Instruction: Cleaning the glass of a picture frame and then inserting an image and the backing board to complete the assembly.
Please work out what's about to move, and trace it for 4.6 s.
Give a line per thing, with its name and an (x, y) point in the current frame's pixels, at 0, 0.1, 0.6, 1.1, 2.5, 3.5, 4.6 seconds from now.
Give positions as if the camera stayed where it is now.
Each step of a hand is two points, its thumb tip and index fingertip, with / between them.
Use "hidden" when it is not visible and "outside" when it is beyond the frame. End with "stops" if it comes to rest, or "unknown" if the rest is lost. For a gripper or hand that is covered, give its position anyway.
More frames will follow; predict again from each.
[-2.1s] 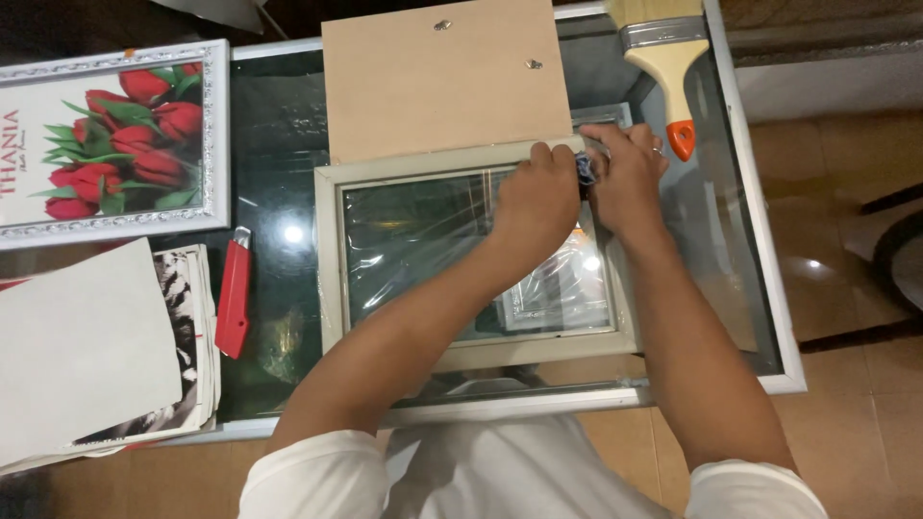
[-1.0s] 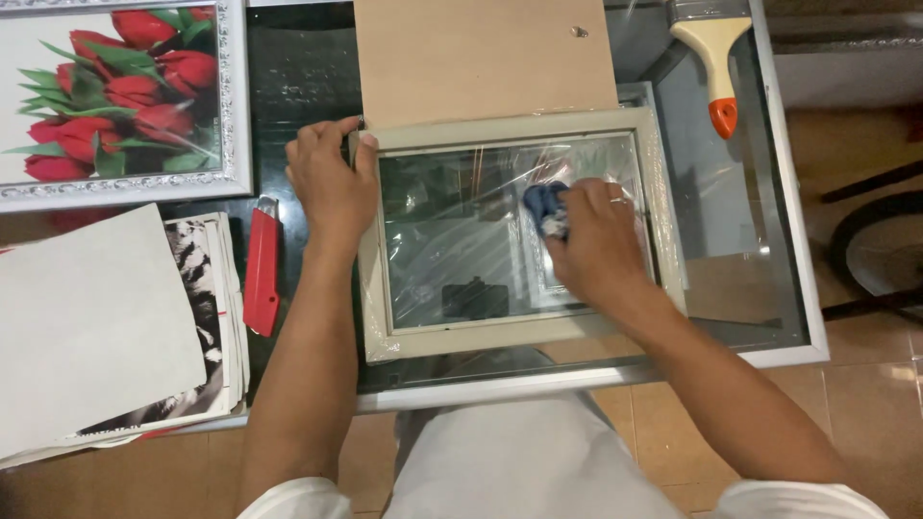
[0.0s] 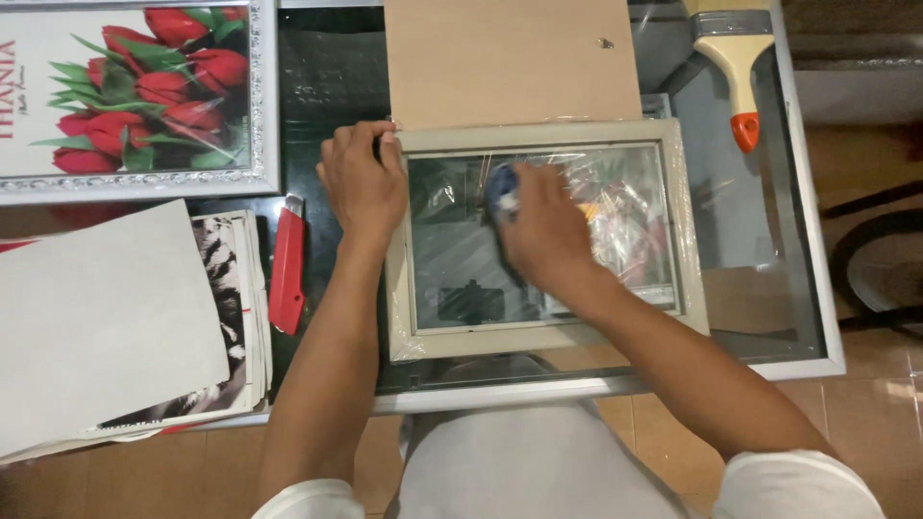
blue and white cleaning cloth: (503, 192) (435, 202) (529, 290) (422, 260) (418, 213) (586, 172) (643, 234)
left hand: (390, 138)/(393, 135) (389, 143)/(396, 139) (394, 138)/(392, 134) (404, 137)/(394, 133) (410, 143)/(401, 136) (406, 139)/(400, 135) (401, 137)/(397, 135)
right hand: (506, 221)/(518, 171) (449, 225)/(439, 178) (555, 317)/(523, 266) (435, 291)/(430, 234) (428, 242)/(428, 188) (585, 202)/(595, 160) (638, 255)/(661, 220)

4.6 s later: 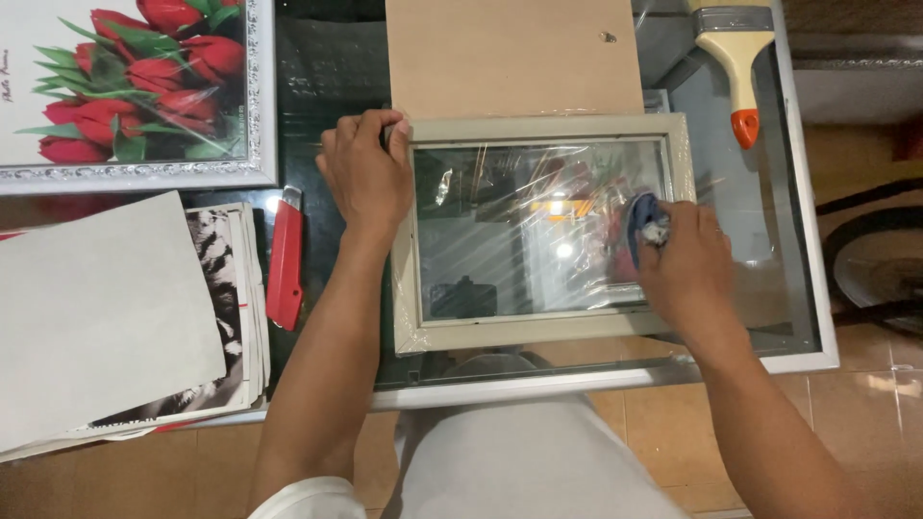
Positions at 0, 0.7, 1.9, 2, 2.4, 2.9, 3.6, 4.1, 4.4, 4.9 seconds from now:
blue and white cleaning cloth: (646, 226) (637, 163) (642, 289) (581, 283) (501, 272) (507, 278) (541, 248) (643, 208) (459, 208) (643, 168)
left hand: (402, 127)/(398, 125) (402, 125)/(399, 124) (423, 127)/(399, 119) (425, 129)/(398, 121) (425, 130)/(397, 122) (421, 128)/(392, 122) (424, 129)/(396, 121) (414, 128)/(397, 124) (404, 124)/(398, 124) (405, 123)/(399, 122)
right hand: (641, 248)/(664, 212) (629, 188)/(653, 160) (688, 320)/(633, 269) (615, 306)/(568, 274) (532, 288)/(487, 254) (545, 290)/(484, 266) (549, 278)/(549, 228) (638, 221)/(667, 200) (459, 244)/(474, 209) (636, 192)/(660, 169)

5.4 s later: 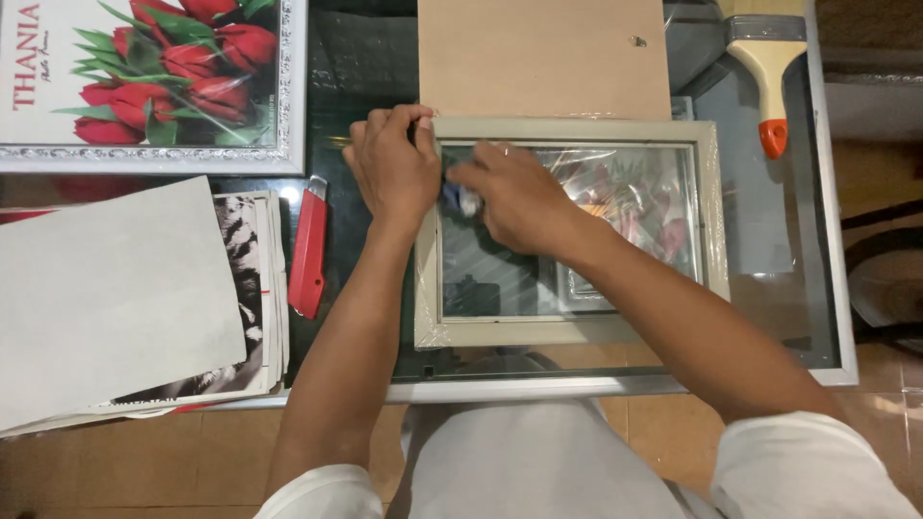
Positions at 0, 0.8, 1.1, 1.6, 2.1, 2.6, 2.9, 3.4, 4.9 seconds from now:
blue and white cleaning cloth: (460, 195) (610, 177) (664, 198) (535, 286) (674, 218) (534, 197) (639, 174) (616, 171) (470, 220)
left hand: (426, 124)/(428, 122) (442, 126)/(425, 120) (438, 124)/(422, 116) (438, 124)/(421, 118) (442, 127)/(426, 119) (445, 127)/(428, 119) (443, 125)/(427, 120) (430, 123)/(427, 123) (434, 126)/(429, 123)
right hand: (493, 205)/(459, 182) (625, 199)/(610, 158) (681, 216)/(670, 176) (577, 306)/(520, 289) (668, 235)/(688, 203) (544, 204)/(535, 177) (629, 190)/(650, 167) (620, 185)/(630, 151) (488, 247)/(475, 218)

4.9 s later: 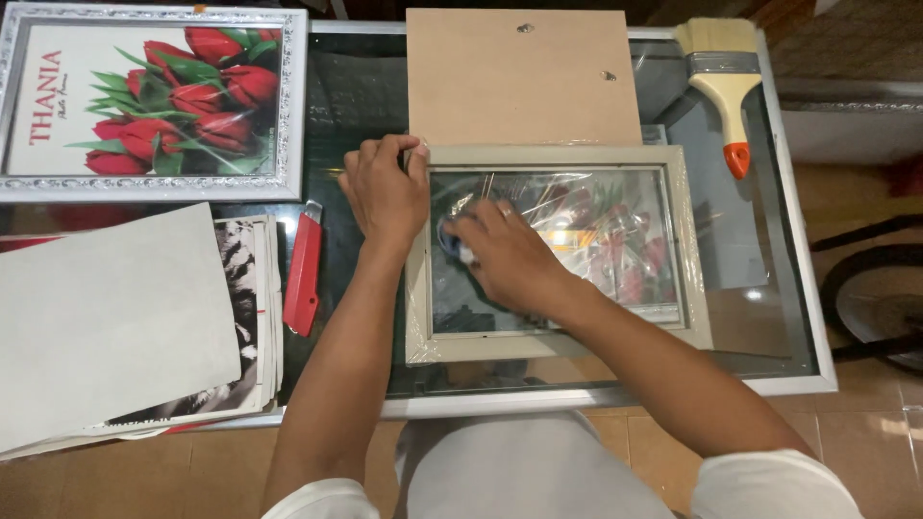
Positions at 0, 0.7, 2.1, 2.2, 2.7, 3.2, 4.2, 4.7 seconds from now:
blue and white cleaning cloth: (456, 239) (458, 233) (449, 210) (435, 183) (454, 276) (575, 195) (460, 299) (562, 280)
right hand: (474, 264)/(460, 237) (449, 256)/(438, 234) (470, 229)/(451, 188) (454, 202)/(435, 168) (480, 296)/(454, 264) (596, 207)/(576, 177) (498, 305)/(456, 303) (591, 302)/(545, 284)

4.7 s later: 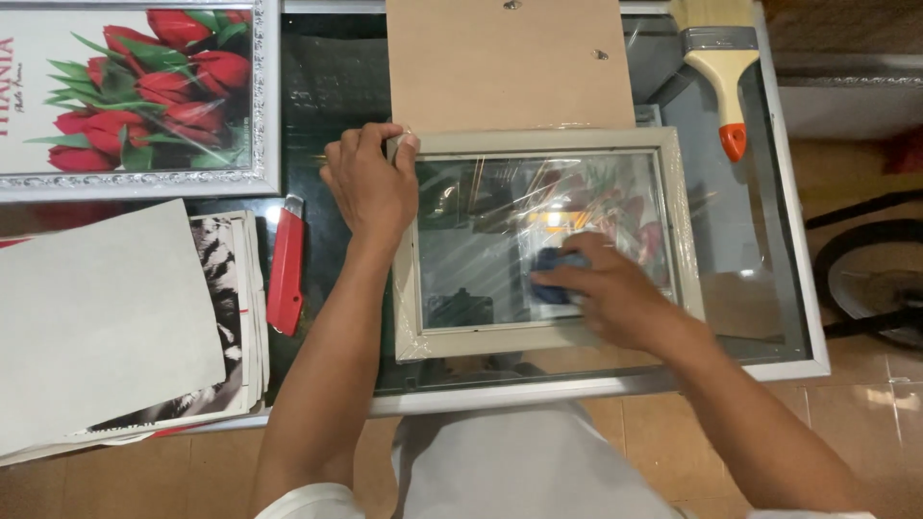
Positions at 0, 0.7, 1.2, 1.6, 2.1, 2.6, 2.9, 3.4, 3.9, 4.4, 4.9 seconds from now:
blue and white cleaning cloth: (557, 277) (568, 217) (588, 206) (456, 185) (640, 176) (435, 201) (524, 283) (433, 201) (627, 184) (510, 282) (655, 244)
right hand: (586, 298)/(539, 280) (566, 238)/(583, 196) (590, 229)/(603, 196) (459, 219)/(440, 193) (630, 189)/(663, 154) (436, 217)/(426, 185) (526, 299)/(518, 264) (434, 219)/(442, 183) (584, 224)/(584, 198) (505, 304)/(494, 281) (644, 259)/(661, 231)

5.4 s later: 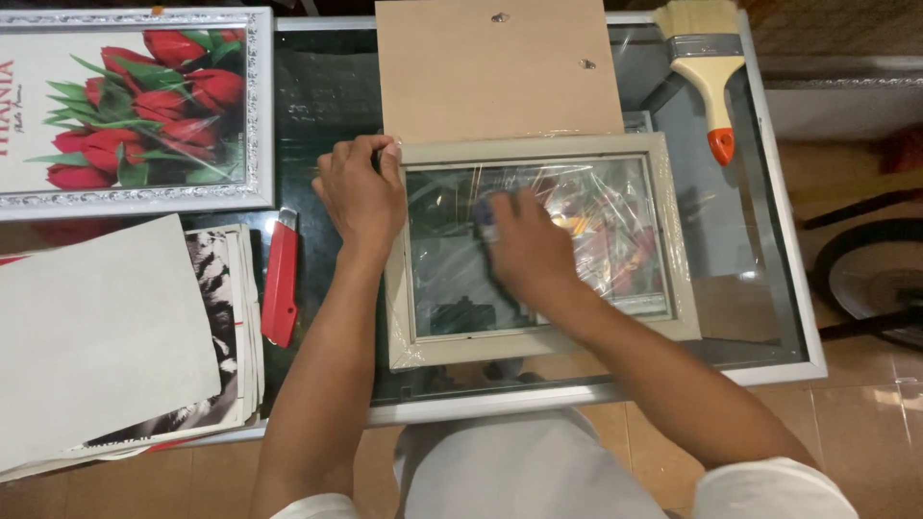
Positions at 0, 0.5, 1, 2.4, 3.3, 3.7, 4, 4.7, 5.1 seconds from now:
blue and white cleaning cloth: (489, 215) (445, 215) (436, 307) (427, 276) (585, 204) (424, 199) (594, 192) (518, 190) (503, 203)
right hand: (500, 238)/(497, 209) (463, 238)/(442, 198) (464, 331)/(433, 305) (451, 299)/(417, 269) (582, 222)/(594, 196) (429, 220)/(431, 188) (585, 211)/(593, 183) (522, 213)/(522, 178) (508, 224)/(510, 188)

